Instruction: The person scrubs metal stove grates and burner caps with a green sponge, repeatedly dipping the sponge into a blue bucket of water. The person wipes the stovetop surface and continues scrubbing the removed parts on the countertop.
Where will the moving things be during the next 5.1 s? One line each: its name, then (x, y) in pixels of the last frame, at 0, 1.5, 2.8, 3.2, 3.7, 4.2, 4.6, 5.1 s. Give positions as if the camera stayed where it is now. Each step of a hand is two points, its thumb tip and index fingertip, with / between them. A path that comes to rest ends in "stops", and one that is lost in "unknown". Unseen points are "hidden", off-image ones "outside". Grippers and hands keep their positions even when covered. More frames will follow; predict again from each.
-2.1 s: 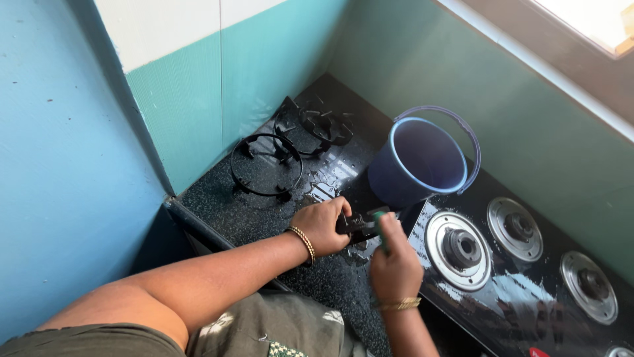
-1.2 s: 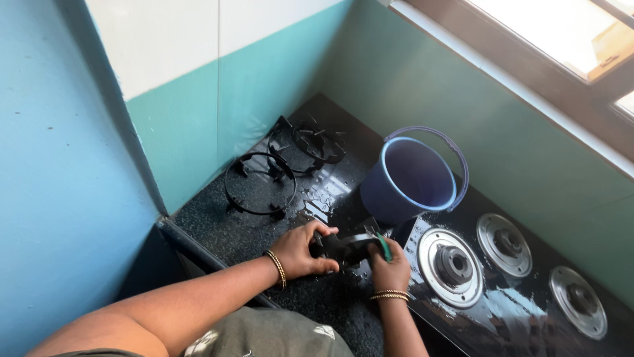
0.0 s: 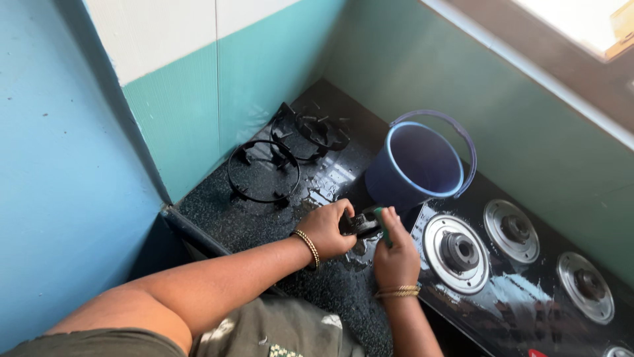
green scrub sponge: (382, 226) (355, 211) hidden (328, 257) (327, 257) (330, 261) (340, 254) (343, 250)
black metal stove grate: (361, 226) (336, 224) (360, 221) (361, 220) (362, 222) (367, 222) (363, 227) (356, 228)
left hand: (353, 236)/(348, 215) (346, 235)/(333, 220) (353, 219)/(351, 201) (365, 222)/(360, 211) (359, 218)/(360, 203) (368, 226)/(371, 209) (335, 233)/(332, 210) (345, 243)/(338, 238)
right hand: (381, 240)/(378, 212) (363, 228)/(354, 207) (369, 254)/(360, 234) (334, 275)/(324, 254) (336, 262)/(329, 243) (334, 262)/(331, 250) (346, 260)/(340, 243) (318, 255)/(319, 251)

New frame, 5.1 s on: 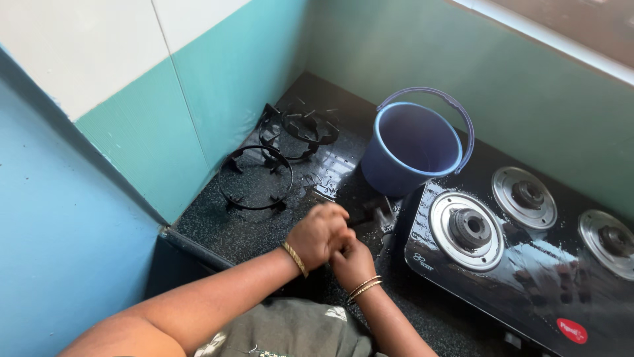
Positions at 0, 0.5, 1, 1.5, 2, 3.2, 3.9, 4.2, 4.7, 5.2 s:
green scrub sponge: (355, 243) (357, 239) (354, 243) (351, 248) (348, 252) (369, 240) (336, 255) (337, 254) (355, 242) (373, 229)
black metal stove grate: (365, 220) (366, 199) (352, 213) (361, 207) (371, 208) (349, 220) (374, 221) (377, 219) (370, 219) (354, 227)
left hand: (353, 237)/(346, 233) (374, 196)/(355, 206) (364, 200)/(354, 209) (372, 204)/(360, 212) (386, 201)/(373, 211) (358, 197)/(341, 209) (384, 208)/(365, 215) (388, 208)/(370, 214) (385, 205)/(367, 210) (363, 201)/(346, 211)
right hand: (332, 251)/(333, 246) (350, 248)/(351, 227) (365, 240)/(347, 224) (353, 252)/(339, 237) (360, 253)/(349, 238) (367, 251)/(367, 234) (349, 256)/(340, 244) (353, 254)/(344, 241) (358, 249)/(346, 240) (385, 237)/(375, 217)

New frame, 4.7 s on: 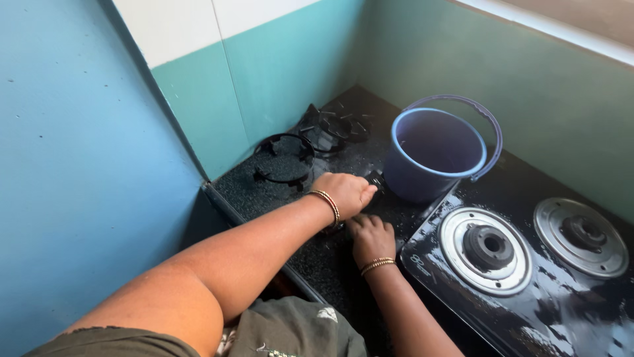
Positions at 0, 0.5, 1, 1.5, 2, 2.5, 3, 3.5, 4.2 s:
green scrub sponge: (348, 226) (366, 216) (359, 204) (355, 228) (349, 237) (366, 189) (360, 200) (366, 209) (379, 217)
black metal stove grate: (361, 202) (341, 206) (334, 186) (334, 184) (338, 183) (347, 189) (343, 191) (339, 206) (341, 206)
left hand: (374, 189)/(361, 195) (352, 181)/(339, 191) (344, 176)/(335, 184) (348, 173)/(343, 178) (347, 179)/(343, 181) (349, 193)/(346, 193) (346, 217)/(342, 215) (352, 227)/(345, 227) (345, 233)/(337, 229)
right hand: (353, 237)/(343, 226) (377, 225)/(370, 205) (364, 213)/(359, 189) (364, 230)/(357, 212) (363, 244)/(356, 223) (367, 196)/(363, 172) (361, 206)/(359, 188) (370, 221)/(368, 200) (375, 219)/(379, 203)

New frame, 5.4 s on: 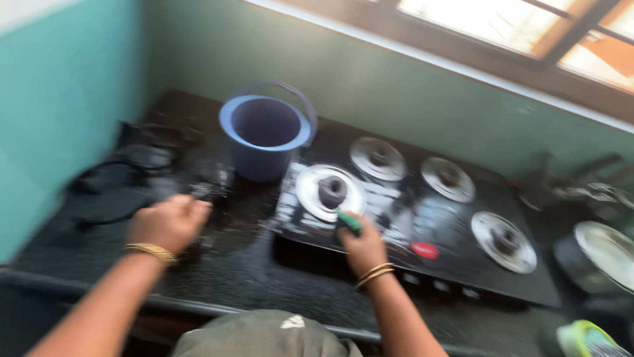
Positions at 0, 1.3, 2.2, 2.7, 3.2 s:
green scrub sponge: (350, 222) (616, 327) (310, 205) (287, 193) (246, 190)
black metal stove grate: (203, 193) (399, 224) (378, 218) stops
black metal stove grate: (107, 192) hidden (126, 193) (159, 186) (211, 192)
left hand: (203, 204)/(189, 211) (364, 254)/(361, 250) (166, 209)/(153, 194) (182, 192)/(184, 198) (217, 199)/(213, 205)
right hand: (341, 229)/(345, 211) (608, 318)/(612, 310) (318, 203)/(314, 196) (292, 186)/(297, 178) (249, 205)/(234, 184)

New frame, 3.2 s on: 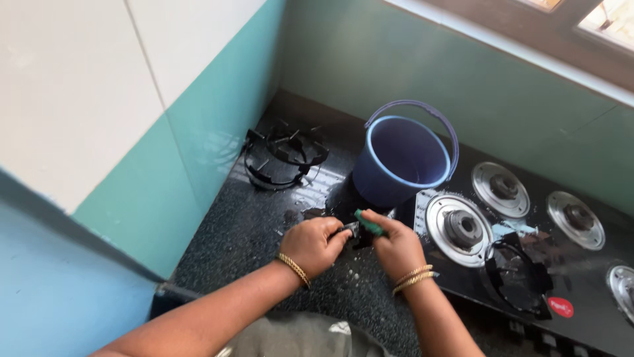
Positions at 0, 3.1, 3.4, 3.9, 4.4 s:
green scrub sponge: (371, 224) (584, 305) (453, 232) (363, 241) (331, 242)
black metal stove grate: (352, 234) (530, 242) stops
black metal stove grate: (298, 147) (298, 147) (310, 143) (335, 112) (324, 228)
left hand: (345, 234)/(337, 237) (278, 161)/(262, 150) (275, 130)/(270, 137) (277, 118)/(282, 137) (319, 206)/(326, 221)
right hand: (372, 241)/(358, 215) (617, 303)/(630, 303) (443, 239)/(447, 223) (372, 250)/(360, 227) (350, 239)/(337, 215)

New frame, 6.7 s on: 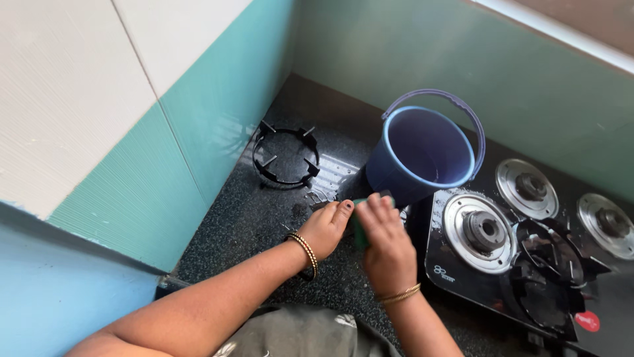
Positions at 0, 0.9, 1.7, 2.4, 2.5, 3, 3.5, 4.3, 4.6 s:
green scrub sponge: (363, 220) (365, 219) (386, 217) (403, 216) (383, 215) (376, 206) (383, 228) (373, 228) (370, 222)
black metal stove grate: (349, 228) (350, 227) (357, 216) (364, 224) (361, 217) (353, 232) (359, 225) (358, 228) (353, 227)
left hand: (347, 203)/(345, 215) (350, 193)/(350, 206) (351, 193)/(349, 201) (338, 209)/(328, 184) (356, 231)/(345, 179) (356, 230)/(355, 217) (355, 232)/(351, 223) (367, 237)/(361, 208) (360, 229)/(352, 213)
right hand: (383, 224)/(368, 199) (371, 225)/(372, 201) (380, 225)/(377, 193) (397, 217)/(400, 197) (385, 217)/(383, 195) (385, 218)/(372, 199) (389, 227)/(378, 203) (383, 232)/(373, 210) (380, 232)/(371, 208)

